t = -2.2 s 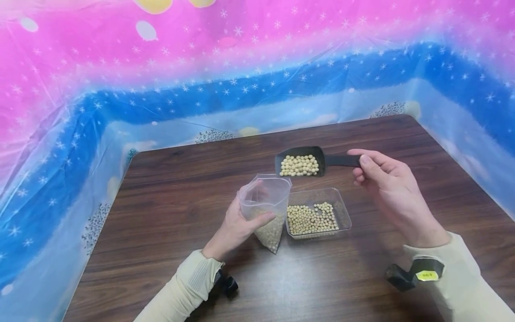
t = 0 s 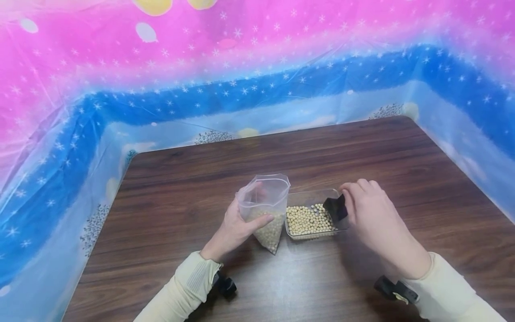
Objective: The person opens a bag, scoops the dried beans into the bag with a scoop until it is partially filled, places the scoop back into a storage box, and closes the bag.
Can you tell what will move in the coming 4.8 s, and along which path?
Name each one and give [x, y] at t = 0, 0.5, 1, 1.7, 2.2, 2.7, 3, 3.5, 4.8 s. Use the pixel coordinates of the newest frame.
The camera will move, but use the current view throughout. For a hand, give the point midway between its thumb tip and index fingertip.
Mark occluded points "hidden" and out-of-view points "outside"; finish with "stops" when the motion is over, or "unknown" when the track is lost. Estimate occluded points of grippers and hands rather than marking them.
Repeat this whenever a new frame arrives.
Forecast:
black plastic scoop: [336, 208] [322, 216] [317, 218] [319, 209] [328, 176] [304, 168] [300, 170] [293, 176] [327, 203]
right hand: [334, 189] [334, 194] [333, 202] [338, 197] [353, 173] [341, 164] [336, 162] [328, 168] [336, 183]

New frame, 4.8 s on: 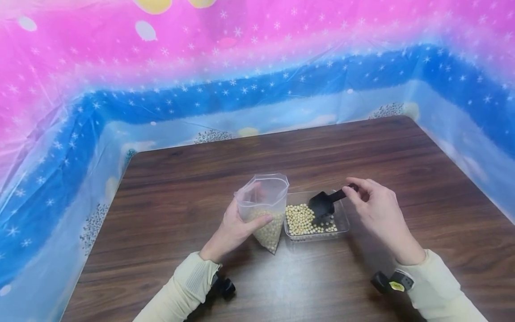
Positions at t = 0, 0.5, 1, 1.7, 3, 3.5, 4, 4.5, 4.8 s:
black plastic scoop: [327, 202] [311, 208] [314, 205] [326, 165] [328, 192] [311, 212] [326, 215] stops
clear zip bag of beans: [265, 214] [265, 213] [264, 213] [265, 212] [265, 213] [262, 213] [244, 208] [237, 214] [235, 214]
left hand: [260, 199] [260, 199] [258, 198] [259, 197] [257, 195] [253, 179] [221, 181] [212, 199] [206, 203]
right hand: [336, 183] [331, 194] [336, 194] [357, 161] [349, 175] [331, 190] [256, 201] [250, 202] [250, 196]

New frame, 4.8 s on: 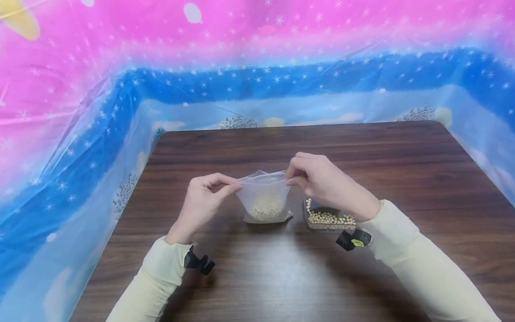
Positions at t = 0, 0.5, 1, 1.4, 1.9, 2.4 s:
clear zip bag of beans: [266, 198] [268, 200] [269, 200] [270, 203] [268, 206] [267, 209]
left hand: [238, 185] [242, 186] [245, 185] [251, 185] [256, 188] [252, 189]
right hand: [281, 181] [285, 183] [280, 183] [276, 183] [264, 187] [259, 190]

